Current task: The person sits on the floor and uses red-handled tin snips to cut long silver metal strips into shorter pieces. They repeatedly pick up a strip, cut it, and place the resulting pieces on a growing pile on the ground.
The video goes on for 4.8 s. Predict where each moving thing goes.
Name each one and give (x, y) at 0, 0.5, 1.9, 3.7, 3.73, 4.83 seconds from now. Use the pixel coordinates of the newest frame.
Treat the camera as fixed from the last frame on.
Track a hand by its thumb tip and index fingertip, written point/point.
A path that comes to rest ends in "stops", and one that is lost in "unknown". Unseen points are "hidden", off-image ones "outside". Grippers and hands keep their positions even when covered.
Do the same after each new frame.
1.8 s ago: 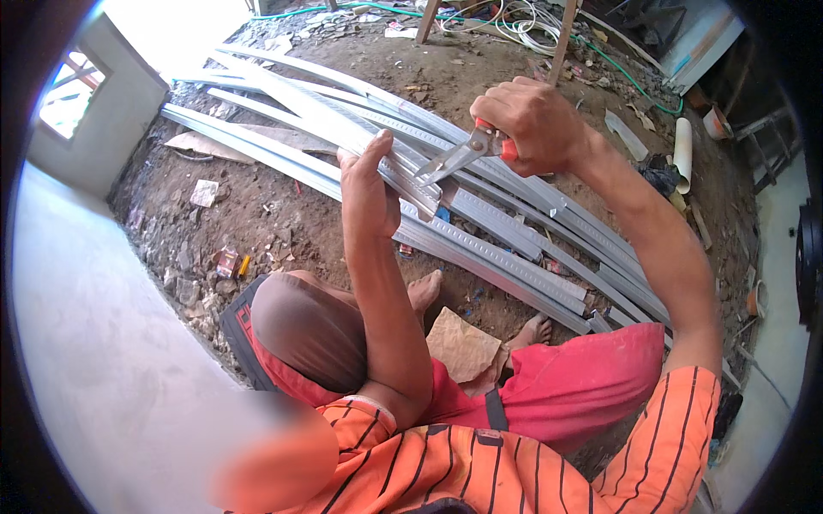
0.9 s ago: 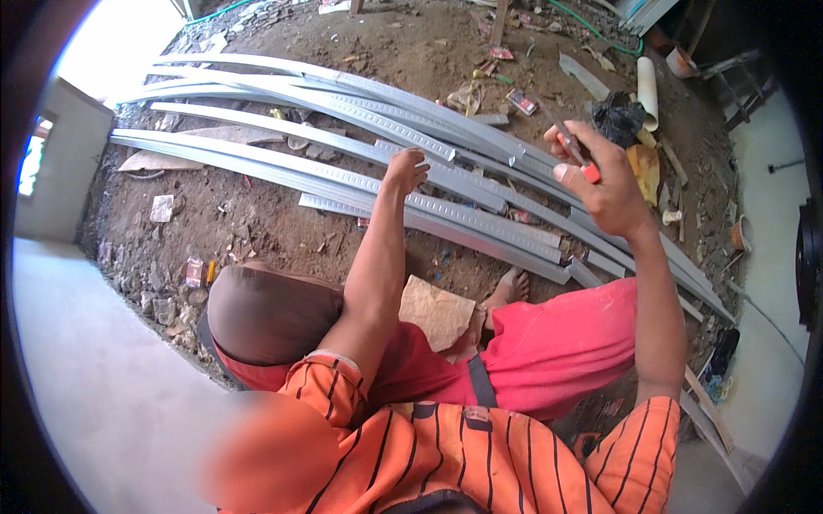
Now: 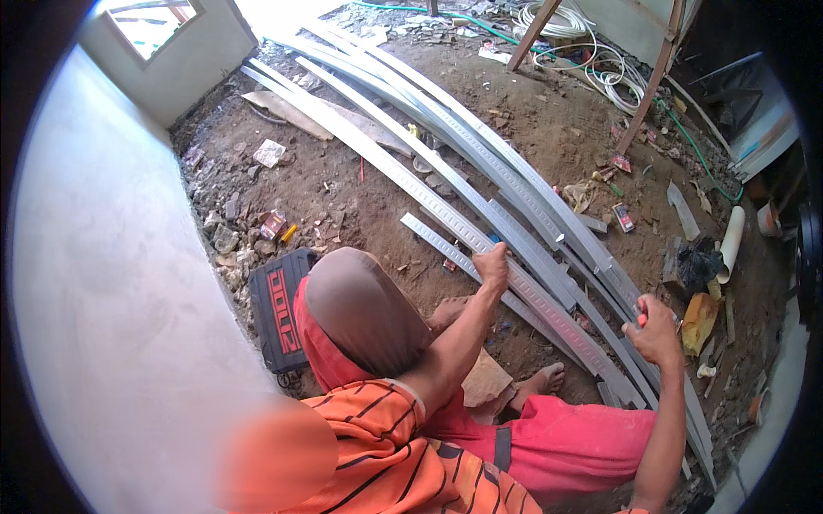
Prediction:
red-handled tin snips: (639, 315) (631, 351) (632, 299) (565, 288) stops
long silver metal strip: (431, 199) (454, 166) (488, 136) (484, 163) stops
left hand: (502, 244)/(500, 244) (538, 233)/(537, 234) (516, 181)/(540, 180) (488, 196)/(519, 197) (488, 197)/(519, 198) (489, 204)/(518, 208)
right hand: (629, 328)/(642, 308) (618, 375)/(635, 356) (632, 301)/(623, 304) (563, 314)/(559, 306) (562, 314)/(559, 307) (567, 302)/(570, 309)

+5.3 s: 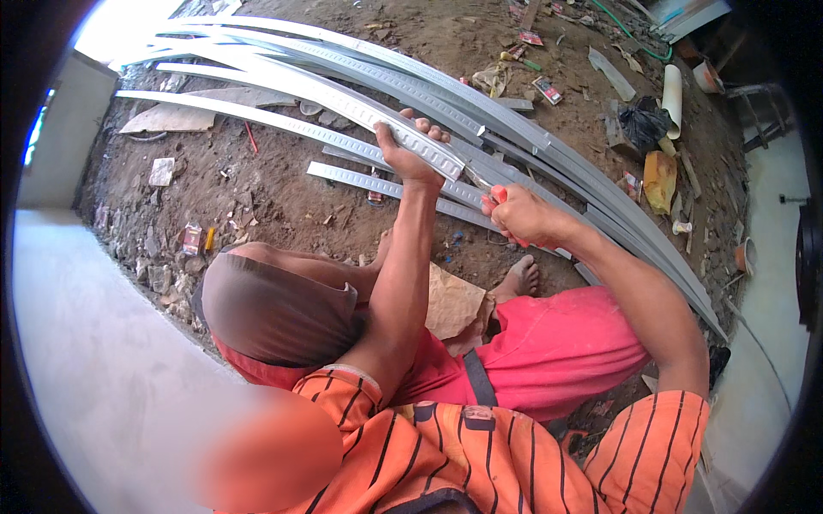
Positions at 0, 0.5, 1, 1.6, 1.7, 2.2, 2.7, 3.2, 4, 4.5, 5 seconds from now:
red-handled tin snips: (486, 189) (486, 185) (498, 188) (503, 190) (495, 182) (481, 174) (478, 185) (475, 185) (480, 181) (477, 184) (466, 187)
left hand: (375, 126)/(413, 112) (379, 128)/(415, 117) (351, 122)/(395, 107) (349, 124)/(392, 110) (349, 124)/(393, 111) (345, 124)/(391, 111) (346, 126)/(390, 115) (351, 130)/(392, 116) (349, 115)/(384, 101) (348, 116)/(383, 101) (338, 128)/(379, 107)
right hand: (488, 205)/(493, 218) (493, 207)/(499, 215) (514, 221)/(502, 212) (525, 226)/(511, 218) (513, 218)/(500, 210) (498, 204)/(494, 197) (476, 201)/(480, 212) (471, 202)/(483, 215) (494, 214)/(485, 207) (480, 213)/(472, 209) (470, 211)/(469, 214)

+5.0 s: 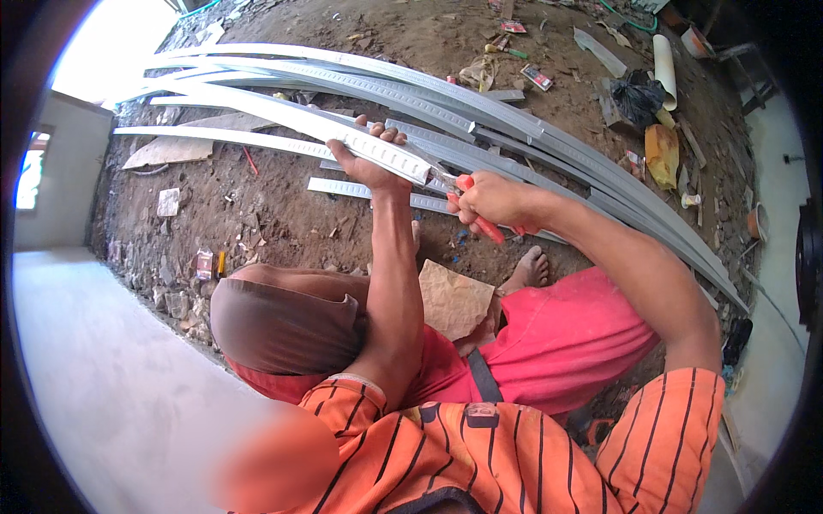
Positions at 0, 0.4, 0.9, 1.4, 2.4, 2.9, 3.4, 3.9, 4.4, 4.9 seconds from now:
red-handled tin snips: (457, 188) (455, 188) (462, 186) (456, 188) (455, 197) (452, 195) (454, 197) (384, 129) (370, 122) (370, 105)
long silver metal strip: (304, 120) (306, 118) (302, 118) (300, 118) (300, 123) (303, 124) (299, 126) (269, 118) (261, 120) (256, 127)
left hand: (326, 145)/(364, 119) (331, 142)/(367, 117) (330, 129)/(352, 116) (329, 130)/(350, 114) (328, 137)/(347, 119) (331, 140)/(348, 120) (327, 137)/(342, 116) (272, 142)/(306, 100) (256, 146)/(297, 101) (247, 144)/(286, 105)
right hand: (463, 211)/(462, 214) (471, 214)/(466, 212) (473, 213)/(469, 209) (476, 221)/(457, 212) (467, 229)/(458, 224) (459, 220)/(460, 221) (478, 229)/(467, 227) (402, 158)/(387, 120) (377, 152)/(369, 126) (379, 145)/(377, 111)

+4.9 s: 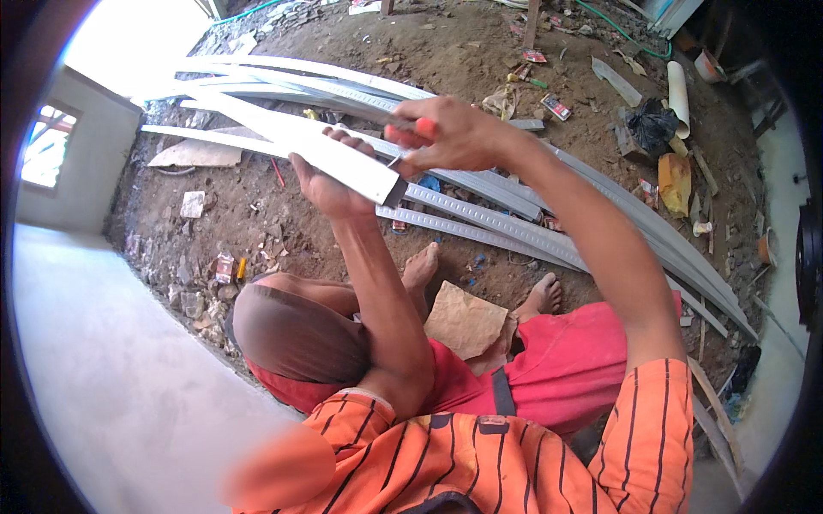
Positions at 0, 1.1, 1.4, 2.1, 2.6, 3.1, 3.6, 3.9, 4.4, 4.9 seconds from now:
red-handled tin snips: (405, 126) (380, 176) (370, 136) (414, 76) (343, 78) (335, 81) (340, 89) (360, 79) (389, 78) (408, 87)
long silver metal strip: (296, 136) (288, 123) (289, 123) (237, 93) (206, 96) (195, 104) (197, 102) (205, 96) (224, 91) (246, 97)
left hand: (285, 152)/(326, 118) (352, 132)/(340, 127) (350, 131)/(331, 124) (228, 106)/(269, 84) (200, 107)/(240, 86) (188, 110)/(226, 90) (201, 107)/(238, 91) (209, 97)/(251, 83) (244, 88)/(279, 79) (305, 103)/(318, 94)
right hand: (412, 164)/(411, 133) (409, 171)/(387, 158) (403, 160)/(392, 139) (435, 68)/(409, 30) (345, 50)/(343, 18) (332, 51)/(330, 39) (342, 57)/(333, 36) (363, 48)/(363, 28) (400, 67)/(401, 37) (436, 78)/(406, 56)

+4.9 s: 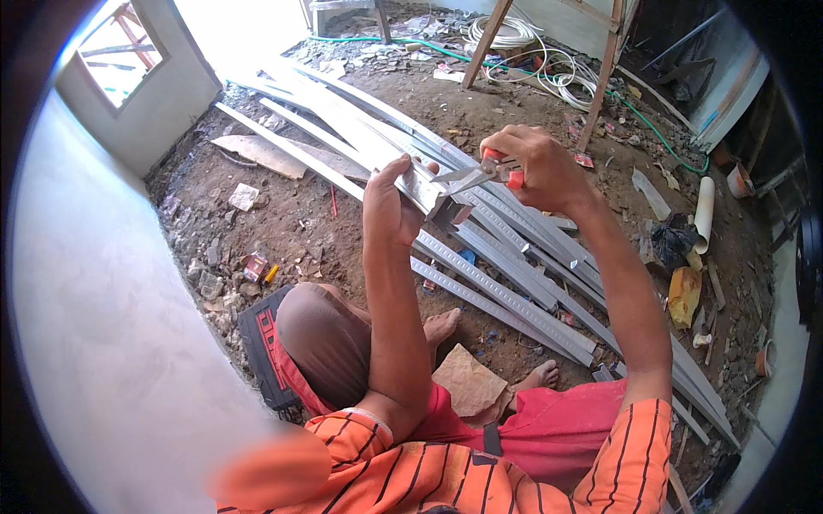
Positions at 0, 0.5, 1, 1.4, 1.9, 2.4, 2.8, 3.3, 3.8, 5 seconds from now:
red-handled tin snips: (486, 172) (462, 183) (470, 173) (468, 187) (474, 202) (461, 196) (450, 203) (448, 206) (462, 201) (397, 211)
long silver metal strip: (356, 131) (346, 137) (348, 141) (352, 141) (364, 152) (338, 149) (336, 145) (337, 146) (339, 149) (315, 151)
left hand: (403, 157)/(413, 153) (395, 160)/(405, 156) (403, 166)/(371, 164) (416, 173)/(371, 174) (421, 175)/(379, 174) (356, 160)/(374, 157) (355, 160)/(372, 159) (356, 161)/(376, 159) (353, 166)/(371, 158) (311, 186)/(344, 150)
right hand: (507, 171)/(492, 148) (473, 183)/(465, 164) (489, 157)/(480, 143) (492, 156)/(480, 151) (490, 181)/(488, 168) (470, 203)/(461, 177) (470, 211)/(454, 187) (471, 213)/(453, 188) (473, 212)/(464, 188) (411, 226)/(406, 199)

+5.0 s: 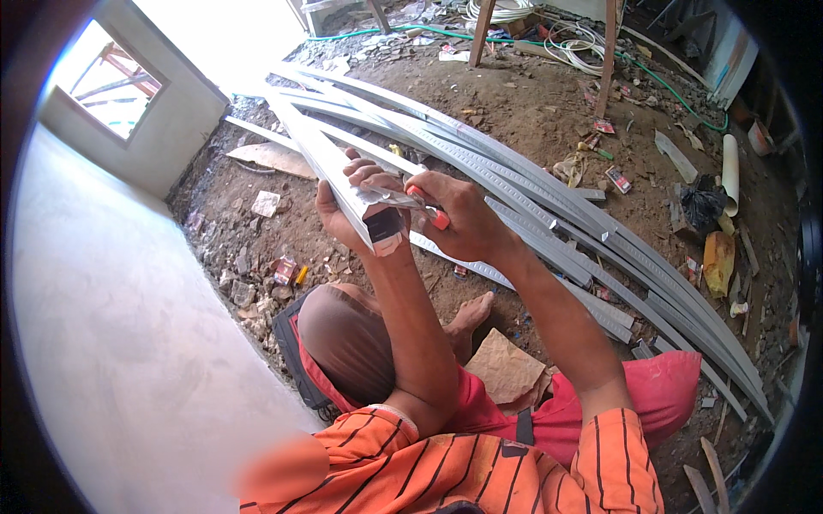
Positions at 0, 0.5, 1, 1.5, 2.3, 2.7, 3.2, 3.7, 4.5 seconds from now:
red-handled tin snips: (409, 202) (412, 199) (423, 194) (647, 155) (675, 227) (660, 267) (653, 305) (611, 279) (608, 263)
long silver metal strip: (319, 152) (319, 152) (323, 151) (414, 131) (405, 132) stops
long silver metal strip: (435, 233) (435, 233) (435, 233) (435, 233) (436, 216) (441, 208) (438, 193) (402, 162) (475, 165)
left hand: (317, 189)/(345, 148) (317, 190)/(344, 148) (321, 186)/(347, 151) (496, 173)/(498, 176) (497, 244)/(474, 254) (504, 237)/(502, 241) (526, 225)/(521, 225) (478, 183)/(469, 175) (470, 195)/(499, 185)
right hand: (425, 215)/(415, 188) (425, 212)/(418, 187) (442, 204)/(434, 187) (647, 188)/(639, 153) (670, 251)/(665, 224) (654, 287)/(663, 268) (648, 328)/(658, 315) (604, 295)/(611, 285) (616, 286)/(611, 268)

